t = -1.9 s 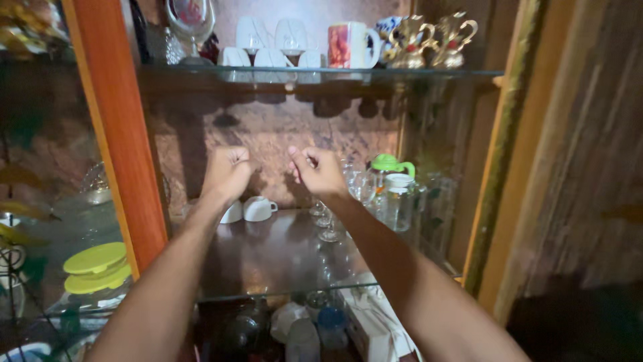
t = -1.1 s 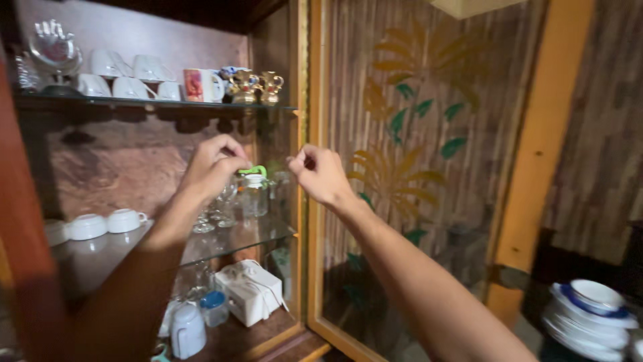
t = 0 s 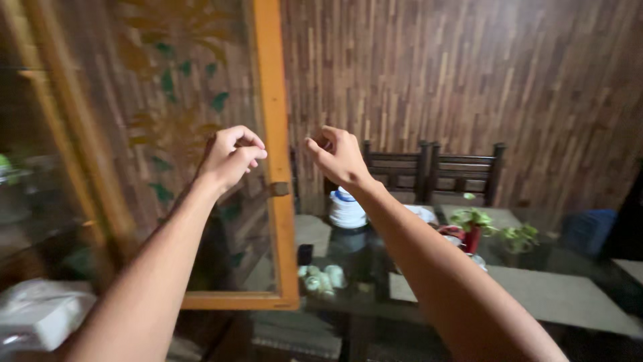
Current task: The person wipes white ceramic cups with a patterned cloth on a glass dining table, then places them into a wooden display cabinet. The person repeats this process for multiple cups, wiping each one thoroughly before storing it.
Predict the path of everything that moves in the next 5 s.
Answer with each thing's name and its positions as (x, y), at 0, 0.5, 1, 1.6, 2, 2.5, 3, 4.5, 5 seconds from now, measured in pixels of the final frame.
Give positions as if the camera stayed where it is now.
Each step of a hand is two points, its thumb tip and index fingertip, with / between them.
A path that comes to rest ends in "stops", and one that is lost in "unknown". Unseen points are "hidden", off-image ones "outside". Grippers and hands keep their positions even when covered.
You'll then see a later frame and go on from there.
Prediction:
patterned green-grey cloth: hidden (465, 289) (465, 289) (465, 289) (465, 289) (465, 289) (440, 282) (465, 279) (466, 274)
left hand: (262, 152)/(260, 148) (374, 134)/(372, 133) (419, 157)/(417, 155) (437, 164)/(435, 162) (435, 172)/(434, 171) (434, 209)/(432, 209) (438, 239)/(433, 233) (453, 239)/(448, 234) (445, 235)/(444, 233)
right hand: (308, 142)/(320, 149) (424, 133)/(428, 136) (457, 160)/(464, 166) (472, 165)/(475, 173) (462, 175)/(464, 182) (455, 241)/(464, 244) (455, 240)/(454, 241) (457, 239)/(453, 235) (460, 242)/(457, 237)

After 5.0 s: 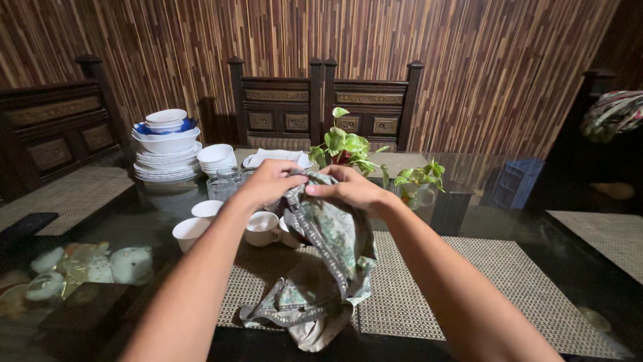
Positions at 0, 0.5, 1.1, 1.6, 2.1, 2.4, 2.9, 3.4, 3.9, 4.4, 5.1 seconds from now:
patterned green-grey cloth: (323, 256) (337, 265) (318, 278) (317, 282) (313, 277) (306, 264) (308, 255) (294, 250) (302, 278) (296, 246) (295, 248)
white ceramic cup: (262, 228) (262, 228) (259, 231) (263, 230) (260, 220) (257, 195) (250, 181) (263, 191) stops
left hand: (304, 182)/(305, 179) (272, 197)/(274, 190) (264, 244)/(231, 215) (273, 244)/(246, 224) (271, 233)/(246, 206) (266, 197)/(247, 178) (247, 179)/(247, 158) (265, 198)/(267, 174) (252, 173)/(266, 178) (259, 181)/(270, 173) (249, 179)/(265, 174)
right hand: (313, 192)/(317, 185) (354, 195)/(354, 190) (318, 205)/(330, 200) (307, 216)/(311, 209) (305, 210)/(306, 202) (297, 194)/(299, 186) (310, 179)/(307, 171) (294, 176)/(274, 189) (274, 192)/(286, 222) (318, 161)/(277, 181) (302, 164)/(264, 188)

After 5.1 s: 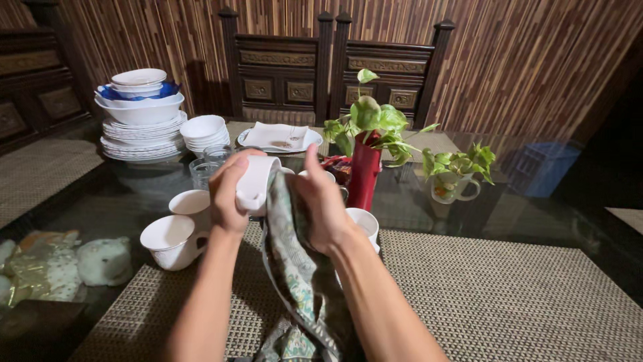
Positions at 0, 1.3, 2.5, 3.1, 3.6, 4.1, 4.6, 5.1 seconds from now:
patterned green-grey cloth: (299, 266) (301, 276) (296, 272) (296, 268) (300, 255) (287, 286) (287, 255) (290, 264)
white ceramic cup: (258, 184) (266, 178) (261, 171) (277, 160) (278, 166) (248, 177) (275, 159) (278, 157)
left hand: (237, 163)/(260, 156) (247, 151)/(266, 163) (238, 151)/(259, 164) (256, 145)/(284, 153) (280, 169)/(282, 157) (233, 151)/(253, 165) (269, 164)/(281, 156) (261, 135)/(286, 139)
right hand: (313, 145)/(258, 175) (263, 194)/(255, 191) (261, 208)/(249, 195) (277, 176)/(269, 168) (301, 155)/(287, 171) (242, 215)/(245, 193) (288, 153)/(275, 169) (277, 168)/(268, 177)

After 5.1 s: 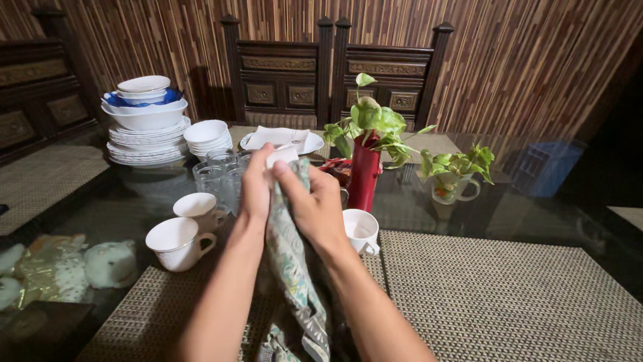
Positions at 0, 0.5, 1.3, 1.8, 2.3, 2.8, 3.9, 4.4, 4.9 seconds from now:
patterned green-grey cloth: (293, 261) (289, 258) (306, 255) (297, 268) (297, 267) (308, 275) (298, 262) (295, 286) (280, 264)
white ceramic cup: (282, 159) (289, 153) (285, 153) (283, 160) (290, 165) (270, 168) (288, 155) (248, 175) (281, 147)
left hand: (267, 137)/(290, 141) (272, 151)/(291, 157) (286, 161)/(286, 149) (263, 158)/(279, 163) (267, 159)/(281, 157) (250, 158)/(267, 157) (285, 154)/(290, 167) (231, 143)/(251, 157) (265, 143)/(279, 146)
right hand: (281, 168)/(272, 177) (288, 160)/(278, 170) (306, 152)/(290, 163) (283, 173)/(273, 178) (290, 166)/(284, 185) (274, 194)/(270, 175) (298, 158)/(284, 172) (252, 217)/(250, 203) (275, 155)/(267, 171)

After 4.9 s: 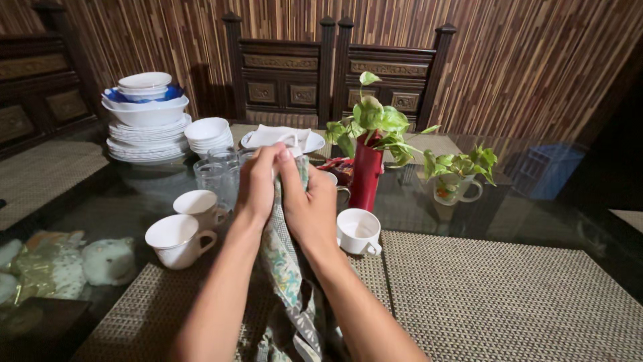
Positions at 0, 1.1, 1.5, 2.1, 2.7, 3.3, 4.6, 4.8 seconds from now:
patterned green-grey cloth: (288, 266) (291, 256) (309, 269) (317, 245) (310, 223) (294, 223) (300, 224) (296, 217)
white ceramic cup: (288, 149) (273, 153) (270, 166) (279, 156) (279, 147) (266, 130) (276, 135) (285, 143)
left hand: (273, 145)/(287, 148) (262, 136)/(286, 142) (253, 136)/(277, 142) (273, 132)/(260, 125) (249, 108)/(267, 113) (279, 105)/(230, 94) (309, 123)/(286, 130) (282, 111)/(287, 123)
right hand: (285, 157)/(276, 173) (274, 174)/(270, 177) (273, 206)/(271, 191) (307, 158)/(291, 160) (337, 130)/(311, 123) (317, 112)/(297, 110) (320, 115)/(302, 116) (331, 116)/(292, 118)

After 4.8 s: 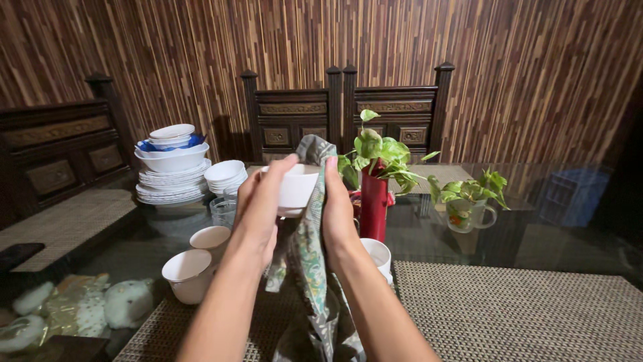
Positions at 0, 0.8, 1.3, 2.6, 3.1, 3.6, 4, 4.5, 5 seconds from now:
patterned green-grey cloth: (306, 256) (295, 265) (293, 269) (313, 267) (319, 227) (330, 260) (327, 263) (323, 263) (320, 267)
white ceramic cup: (293, 188) (258, 190) (256, 194) (279, 197) (307, 180) (316, 186) (315, 189) (310, 184) (301, 191)
left hand: (289, 161)/(295, 171) (243, 189)/(246, 171) (238, 193)/(246, 170) (253, 161)/(266, 164) (365, 237)/(348, 198) (397, 215)/(349, 191) (384, 228)/(339, 185) (329, 185)/(307, 185) (294, 179)/(275, 175)
right hand: (334, 162)/(300, 166) (302, 166)/(278, 162) (297, 174)/(275, 179) (316, 173)/(300, 177) (348, 166)/(323, 172) (355, 172)/(334, 176) (354, 172)/(333, 175) (350, 169)/(331, 173) (339, 171)/(327, 173)

